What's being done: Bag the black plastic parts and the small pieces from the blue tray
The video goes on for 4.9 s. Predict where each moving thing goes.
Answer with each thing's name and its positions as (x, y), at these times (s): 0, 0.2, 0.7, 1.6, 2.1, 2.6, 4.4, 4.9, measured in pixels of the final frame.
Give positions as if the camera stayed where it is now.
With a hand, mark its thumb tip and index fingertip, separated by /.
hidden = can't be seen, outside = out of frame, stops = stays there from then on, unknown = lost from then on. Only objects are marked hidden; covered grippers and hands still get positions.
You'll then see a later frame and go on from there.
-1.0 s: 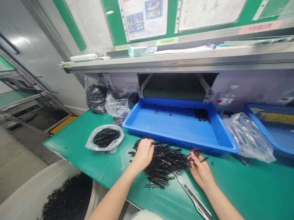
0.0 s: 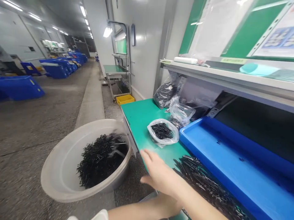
wide clear bag of black plastic strips: (163, 132) (163, 132) (162, 131) (171, 121) (171, 131) (170, 136) (171, 138) (170, 139)
left hand: (184, 189)/(186, 192) (162, 159)/(164, 159) (161, 117)/(158, 117) (168, 104)/(164, 106) (167, 110)/(164, 113) (168, 118)/(169, 115) (174, 141)/(174, 139) (169, 122)/(168, 121)
right hand: (147, 182)/(141, 155) (168, 159)/(166, 149) (171, 131)/(170, 134) (180, 124)/(179, 127) (182, 130)/(180, 133) (187, 135)/(186, 132) (176, 140)/(177, 141) (174, 152)/(175, 150)

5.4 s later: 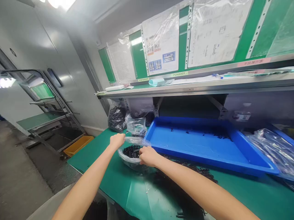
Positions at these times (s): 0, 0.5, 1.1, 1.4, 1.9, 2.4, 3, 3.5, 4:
silver utility knife: hidden hidden outside outside (231, 219) outside outside outside outside
pile of black plastic strips: (184, 186) (184, 186) (184, 186) (184, 186) (182, 181) (180, 179) (181, 178) (184, 180) (188, 175)
left hand: (124, 140)/(123, 139) (134, 154)/(137, 150) (134, 150)/(137, 151) (165, 173)/(166, 175) (198, 201)/(197, 196) (205, 217)/(207, 206) (207, 219)/(205, 203) (198, 177)/(200, 173) (213, 170)/(208, 174)
right hand: (140, 165)/(141, 160) (141, 168)/(143, 162) (164, 157)/(161, 154) (219, 187)/(215, 185) outside outside outside outside outside

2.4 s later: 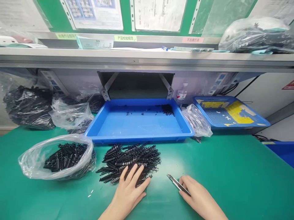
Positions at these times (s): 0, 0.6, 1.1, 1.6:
silver utility knife: (181, 187) (180, 177) (181, 178) (191, 184)
pile of black plastic strips: (130, 163) (129, 162) (131, 164) (135, 158)
left hand: (146, 189)/(149, 179) (148, 188)/(148, 177) (142, 159)/(145, 154) (156, 147)/(154, 149)
right hand: (184, 189)/(181, 189) (182, 180)/(179, 179) (182, 180)/(179, 178) (207, 155)/(202, 150)

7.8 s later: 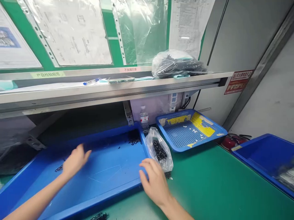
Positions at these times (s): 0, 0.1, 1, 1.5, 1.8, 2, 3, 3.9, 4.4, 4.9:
clear bag of small black pieces: (159, 152) (158, 146) (158, 149) (159, 146) (160, 146) (160, 146) (158, 147) (158, 149) stops
small cluster of black plastic strips: (61, 167) (69, 164) stops
handful of small black pieces: (134, 138) (134, 138) (134, 135) (142, 137) (151, 140) hidden hidden hidden hidden hidden
handful of small black pieces: hidden hidden hidden hidden hidden hidden (127, 141) (135, 133) (134, 135) (142, 138)
left hand: (98, 149)/(93, 144) (120, 151)/(115, 142) (138, 134)/(136, 131) unknown
right hand: (144, 169)/(140, 167) (153, 160)/(149, 157) (161, 169)/(159, 162) (164, 159)/(156, 157) (158, 158)/(153, 159) (158, 160)/(153, 161) (145, 171)/(143, 163) (140, 179)/(139, 176) (140, 180)/(139, 176) (138, 181)/(139, 177)

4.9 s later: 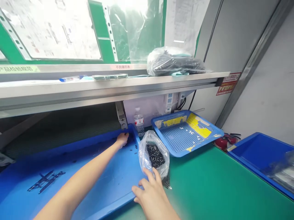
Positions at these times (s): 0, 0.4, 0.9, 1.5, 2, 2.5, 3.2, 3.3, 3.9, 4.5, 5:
clear bag of small black pieces: (155, 156) (156, 159) (156, 158) (156, 159) (157, 160) (157, 159) (158, 159) (159, 158) (159, 159) (159, 156) (161, 159)
handful of small black pieces: (136, 143) (147, 147) (148, 144) (150, 148) (151, 150) (149, 147) hidden hidden hidden hidden hidden
right hand: (133, 198)/(134, 192) (134, 199)/(134, 193) (132, 199)/(133, 193) (132, 198)/(134, 193) (133, 199)/(133, 194) (133, 199)/(134, 194) (134, 198)/(134, 193) (134, 199)/(134, 194) (135, 197)/(135, 194) (139, 196)/(137, 195) (138, 194)/(135, 193)

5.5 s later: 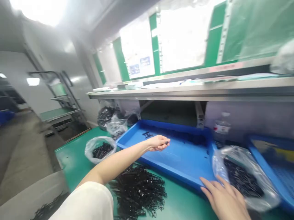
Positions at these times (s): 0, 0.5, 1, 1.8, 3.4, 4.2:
black plastic runner with strips: hidden hidden hidden hidden (132, 208) (118, 211)
left hand: (170, 140)/(168, 145) (114, 119)/(112, 118) (148, 129)/(147, 128) (174, 109)/(173, 107) (118, 191)/(125, 197) (117, 194)/(120, 203)

